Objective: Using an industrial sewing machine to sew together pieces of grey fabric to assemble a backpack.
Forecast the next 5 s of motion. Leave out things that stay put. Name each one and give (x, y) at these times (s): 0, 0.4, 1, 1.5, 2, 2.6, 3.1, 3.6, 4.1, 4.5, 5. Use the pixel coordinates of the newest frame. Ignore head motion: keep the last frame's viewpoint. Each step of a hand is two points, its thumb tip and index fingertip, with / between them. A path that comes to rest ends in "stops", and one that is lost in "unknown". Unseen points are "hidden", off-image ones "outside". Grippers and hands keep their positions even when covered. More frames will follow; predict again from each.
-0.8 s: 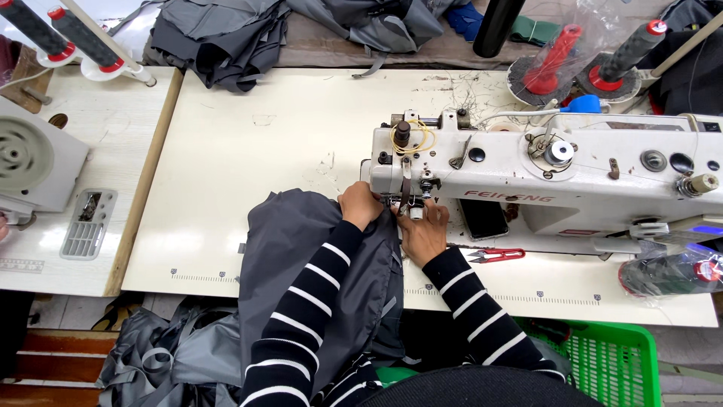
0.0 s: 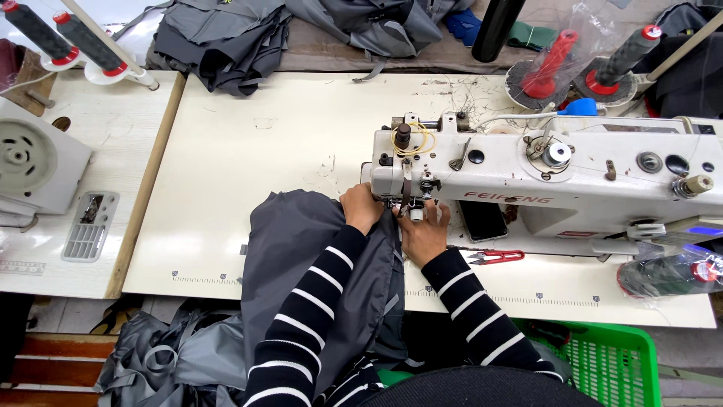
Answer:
left hand: (375, 201)/(371, 199) (391, 226)/(378, 222) (395, 233)/(393, 218) (390, 225)/(388, 222) (393, 233)/(396, 223) (386, 232)/(394, 218) (382, 232)/(393, 219) (388, 233)/(397, 217) (391, 234)/(396, 221) (389, 237)/(395, 221) (387, 238)/(394, 221)
right hand: (402, 224)/(392, 213) (402, 240)/(394, 229) (390, 262)/(386, 261) (392, 262)/(385, 261) (402, 260)/(394, 262) (569, 249)/(558, 246) (585, 250)/(601, 234) (458, 217)/(502, 200) (462, 210)/(509, 186) (460, 208)/(521, 181) (459, 207)/(513, 181)

